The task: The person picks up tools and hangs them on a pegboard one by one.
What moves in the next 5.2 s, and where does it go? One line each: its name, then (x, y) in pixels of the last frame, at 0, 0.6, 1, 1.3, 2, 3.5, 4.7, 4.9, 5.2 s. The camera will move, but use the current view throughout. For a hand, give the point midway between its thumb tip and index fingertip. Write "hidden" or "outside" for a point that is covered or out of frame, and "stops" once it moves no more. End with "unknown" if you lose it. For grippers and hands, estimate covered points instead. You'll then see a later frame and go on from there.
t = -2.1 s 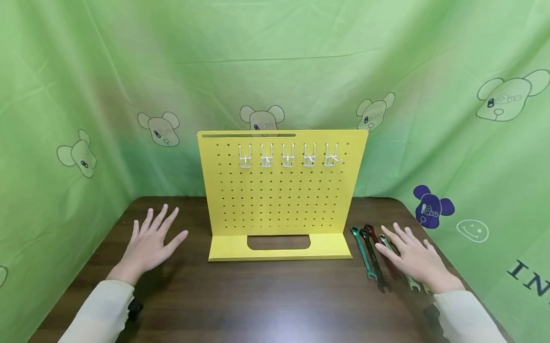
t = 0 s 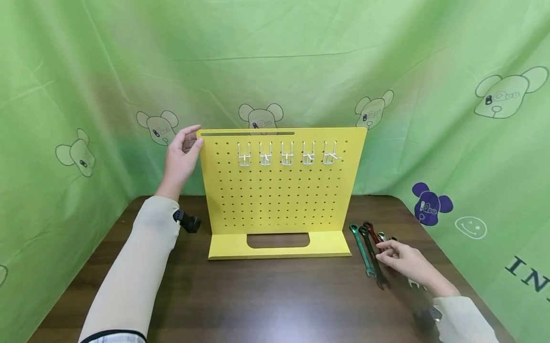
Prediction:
green wrench: (362, 251) (362, 251) (362, 251) (361, 249) (361, 249) (364, 249) (311, 221) (298, 218) (282, 207)
right hand: (390, 251) (380, 253) (378, 253) (377, 255) (380, 256) (378, 252) (326, 228) (313, 223) (296, 214)

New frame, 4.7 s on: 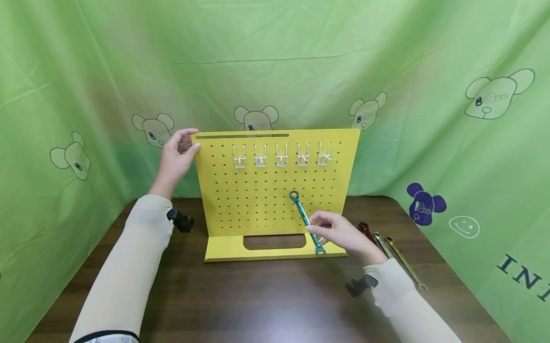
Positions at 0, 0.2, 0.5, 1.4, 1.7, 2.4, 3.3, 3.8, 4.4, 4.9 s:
green wrench: (307, 222) (294, 219) (277, 209) (252, 192) (251, 193) (243, 189) stops
right hand: (322, 229) (308, 224) (292, 215) (267, 198) (266, 199) (258, 195) (266, 199) (291, 207) (333, 221) (362, 237)

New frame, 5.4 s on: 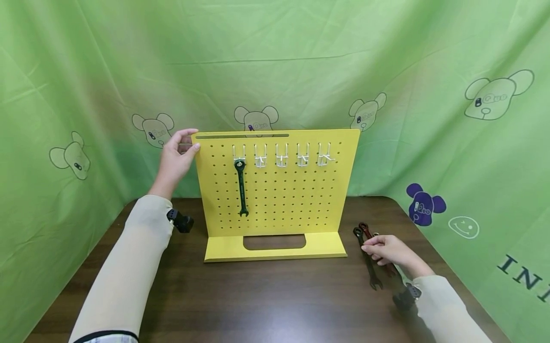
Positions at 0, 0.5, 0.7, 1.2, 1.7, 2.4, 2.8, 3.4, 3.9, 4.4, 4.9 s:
black wrench: (367, 258) (367, 258) (367, 258) (367, 258) (369, 256) (369, 257) (369, 253) (365, 246) (349, 238) (322, 225) (296, 212)
right hand: (378, 248) (380, 252) (379, 253) (379, 254) (380, 253) (379, 252) (379, 249) (374, 241) (358, 233) (332, 221) (306, 208)

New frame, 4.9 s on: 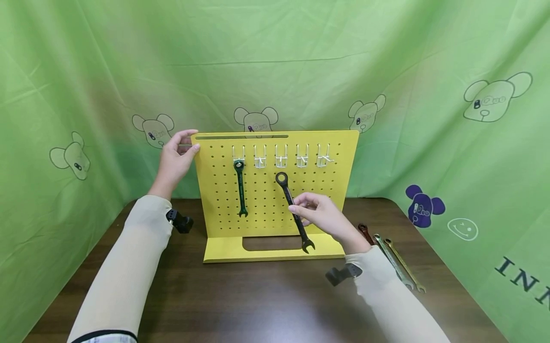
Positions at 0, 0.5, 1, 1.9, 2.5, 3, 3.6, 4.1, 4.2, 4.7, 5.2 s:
black wrench: (295, 212) (277, 199) (271, 198) (265, 193) stops
right hand: (305, 209) (288, 195) (282, 194) (276, 191) (276, 189) (280, 193) (295, 199) (321, 207) (327, 210) (360, 226) (379, 234)

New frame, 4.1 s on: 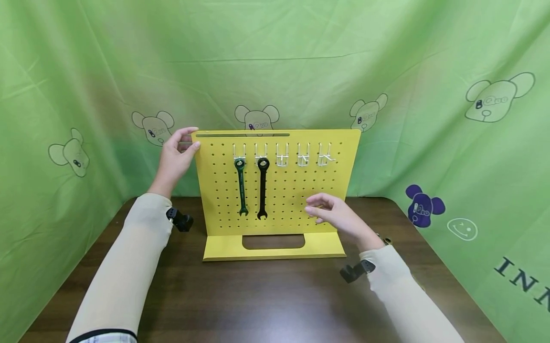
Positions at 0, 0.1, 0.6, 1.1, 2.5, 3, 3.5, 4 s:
right hand: (321, 206) (328, 209) (360, 225) (379, 233) (388, 245) stops

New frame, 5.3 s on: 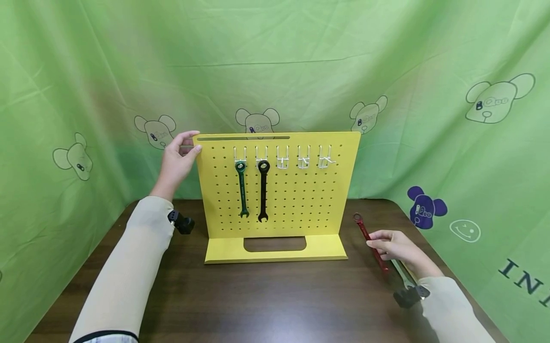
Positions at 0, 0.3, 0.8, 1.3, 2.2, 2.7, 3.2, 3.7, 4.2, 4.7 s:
red wrench: (371, 244) (368, 243) (347, 230) (321, 218) (295, 195) (293, 194) (289, 192) (285, 188) (281, 186) (281, 186)
right hand: (382, 242) (376, 240) (357, 227) (334, 215) (306, 193) (304, 193) (302, 191) (299, 189) (298, 190) (304, 196)

